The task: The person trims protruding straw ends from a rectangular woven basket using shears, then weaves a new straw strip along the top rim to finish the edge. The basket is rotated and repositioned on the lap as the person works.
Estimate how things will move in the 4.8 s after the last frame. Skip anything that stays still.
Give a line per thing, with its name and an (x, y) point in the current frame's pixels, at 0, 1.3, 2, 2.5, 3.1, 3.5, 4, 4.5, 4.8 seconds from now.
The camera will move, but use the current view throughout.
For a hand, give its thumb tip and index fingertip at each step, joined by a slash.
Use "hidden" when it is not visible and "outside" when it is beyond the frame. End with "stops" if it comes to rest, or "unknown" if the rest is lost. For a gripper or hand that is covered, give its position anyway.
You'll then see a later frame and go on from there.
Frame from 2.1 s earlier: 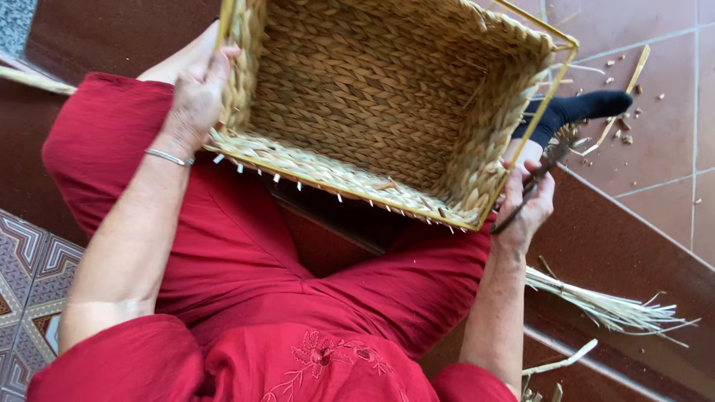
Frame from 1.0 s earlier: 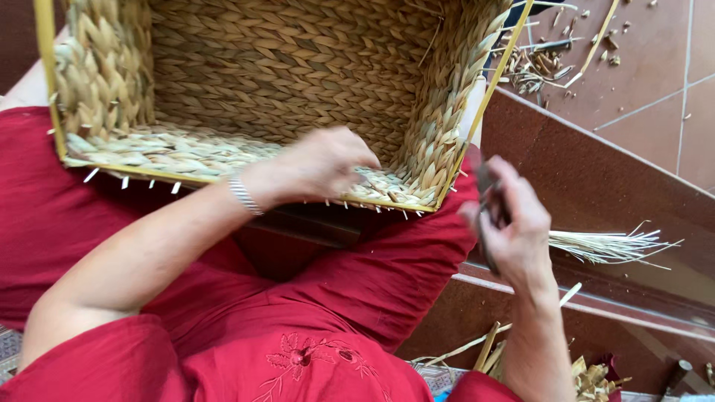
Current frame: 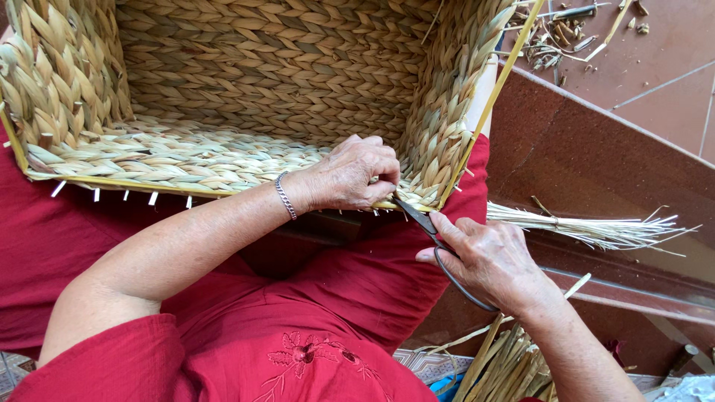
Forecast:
rectangular woven basket: (259, 78) (259, 80) (257, 78) (261, 77) (259, 69) (263, 69) (262, 66) (272, 64) (267, 52)
dark metal shears: (436, 240) (415, 223) (406, 211) (377, 194) (389, 188) (360, 188) (341, 190) (334, 188) (341, 174)
left hand: (389, 189)/(386, 187) (371, 180)/(372, 175) (330, 156)/(316, 159) (336, 160)/(328, 158) (304, 134)/(322, 150) (311, 153)/(309, 150) (308, 152)/(305, 150) (310, 152)/(310, 149) (255, 58)/(265, 10)
right hand: (424, 256)/(435, 217) (404, 245)/(415, 194) (393, 232)/(405, 178) (365, 218)/(377, 168) (378, 213)/(388, 163) (350, 218)/(354, 163) (330, 210)/(335, 171) (321, 203)/(330, 169) (334, 199)/(332, 148)

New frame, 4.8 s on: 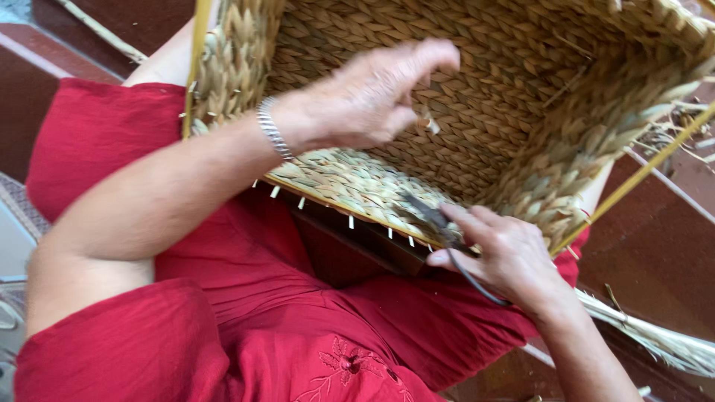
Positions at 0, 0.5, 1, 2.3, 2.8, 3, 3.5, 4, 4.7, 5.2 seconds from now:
rectangular woven basket: (422, 106) (422, 92) (423, 80) (400, 126) (399, 128) (395, 114) (389, 73) (387, 75) (385, 70) (388, 69)
dark metal shears: (449, 237) (446, 219) (403, 202) (561, 275) (609, 298) (672, 358) (533, 217) (532, 215) (527, 218) (561, 213)
left hand: (416, 113)/(446, 76) (268, 116)/(276, 115) (280, 169)/(254, 156) (311, 237)/(309, 235) (353, 263)/(366, 242) (499, 198)/(502, 187) (622, 150)/(606, 135) (589, 147)/(583, 139) (602, 139)/(595, 127) (604, 99)/(619, 97)
right hand: (434, 259)/(446, 207) (427, 241)/(438, 188) (385, 226)/(396, 171) (548, 268)/(568, 264) (607, 288)/(612, 283) outside/(674, 314) (584, 216)/(525, 196) (578, 209)/(531, 193) (570, 207)/(520, 195) (586, 203)/(548, 185)

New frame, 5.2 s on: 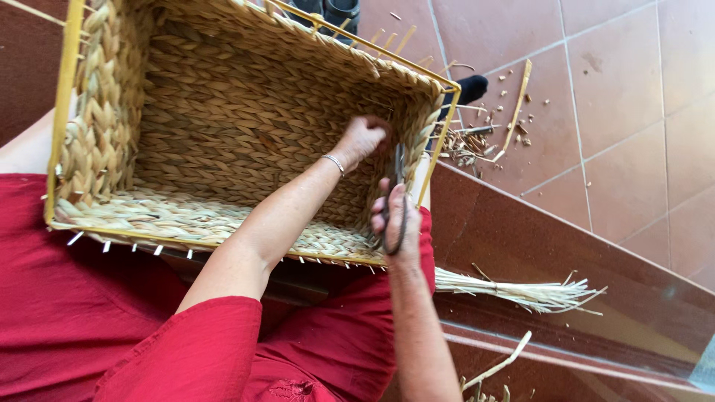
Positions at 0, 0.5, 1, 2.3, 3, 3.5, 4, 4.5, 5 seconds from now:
rectangular woven basket: (248, 132) (248, 125) (243, 130) (252, 135) (253, 133) (256, 177) (260, 184) (256, 181) (249, 228)
dark metal shears: (394, 201) (433, 115) (421, 82) (427, 107) (484, 205) (436, 250) hidden hidden hidden
left hand: (392, 128)/(401, 125) (379, 67)/(378, 69) (370, 69)/(373, 73) (345, 48)/(346, 43) (249, 126)/(254, 123) (210, 269)/(203, 261) (216, 288)/(214, 269) (218, 254)/(208, 257) (207, 232)/(202, 229)
right hand: (402, 188)/(382, 186) (415, 112)/(419, 103) (385, 81)/(396, 72) (407, 107)/(415, 98) (477, 201)/(479, 189) (421, 253)/(436, 248) (435, 254)/(440, 246) (416, 249)/(416, 230) (445, 259)/(476, 240)

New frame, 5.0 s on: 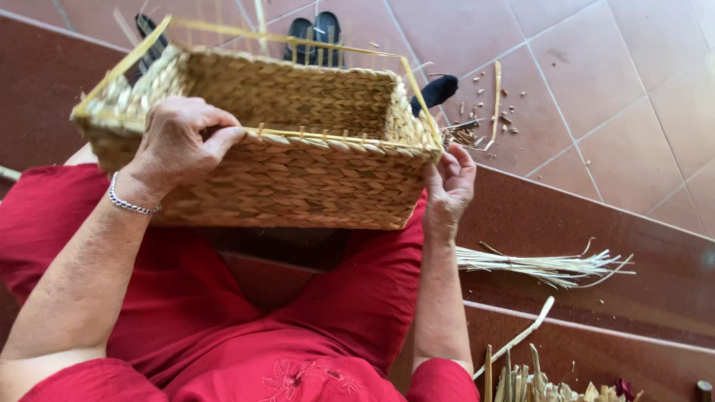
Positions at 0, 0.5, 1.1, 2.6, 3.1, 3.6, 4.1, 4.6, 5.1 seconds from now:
left hand: (239, 130)/(235, 130) (292, 151)/(305, 147) (403, 141)/(420, 124) (364, 146)/(371, 131) (349, 156)/(375, 137) (350, 150)/(367, 129) (302, 150)/(312, 126) (305, 155)/(332, 134) (292, 157)/(312, 133)
right hand: (427, 163)/(451, 145) (421, 156)/(426, 143) (422, 155)/(419, 139) (423, 170)/(406, 142) (418, 163)/(404, 139) (418, 162)/(401, 140) (369, 165)/(356, 137) (368, 165)/(346, 138) (367, 156)/(345, 133)

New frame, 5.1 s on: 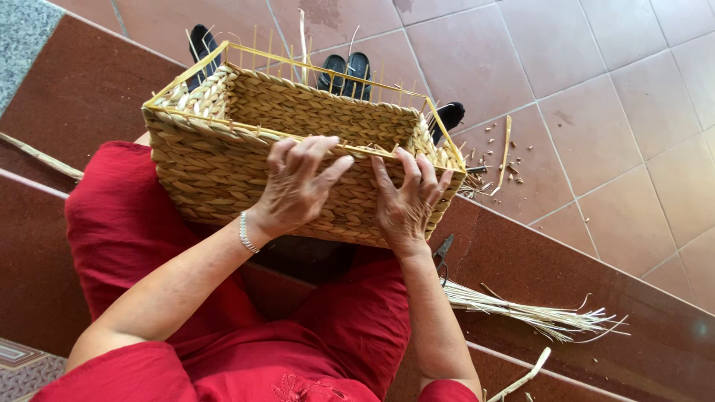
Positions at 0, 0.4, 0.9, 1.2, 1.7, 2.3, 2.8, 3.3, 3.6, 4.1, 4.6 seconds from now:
rectangular woven basket: (305, 147) (303, 147) (304, 148) (301, 147) (288, 141) (286, 140) (287, 141) (276, 140) (266, 133) (252, 118) (249, 113)
left hand: (324, 172)/(347, 153) (322, 165)/(341, 144) (328, 171)/(343, 144) (281, 170)/(300, 141) (239, 149)/(244, 116) (247, 158)/(254, 125) (244, 160)/(247, 126) (212, 144)/(214, 119) (171, 130)/(167, 101) (165, 133)/(166, 97) (170, 133)/(179, 107)
right hand: (391, 181)/(374, 158) (367, 178)/(351, 152) (365, 179)/(349, 157) (364, 181)/(350, 159) (311, 161)/(302, 136) (314, 157)/(288, 131) (309, 162)/(289, 131) (312, 152)/(293, 126) (282, 154)/(261, 130) (232, 137)/(210, 109) (237, 140)/(210, 113)

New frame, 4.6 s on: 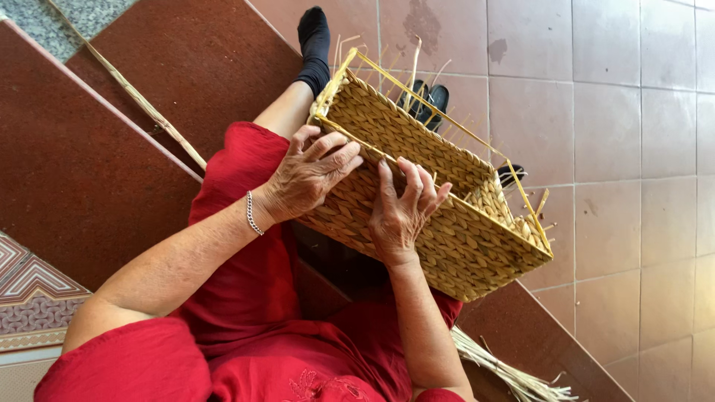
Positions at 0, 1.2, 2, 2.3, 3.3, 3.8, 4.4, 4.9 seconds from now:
rectangular woven basket: (419, 181) (427, 197) (423, 195) (423, 194) (418, 211) (453, 247) (456, 272) (468, 303)
left hand: (342, 173)/(362, 155) (342, 187)/(357, 161) (319, 166)/(340, 135) (326, 160)/(338, 129) (310, 160)/(313, 151) (311, 151)/(324, 132) (348, 195)/(357, 174) (374, 290)/(386, 275)
right hand: (386, 190)/(380, 165) (391, 199)/(401, 173) (353, 176)/(351, 148) (356, 173)/(350, 143) (514, 275)/(537, 271) (525, 353)/(579, 353) (362, 337)/(390, 331) (347, 342)/(378, 329)

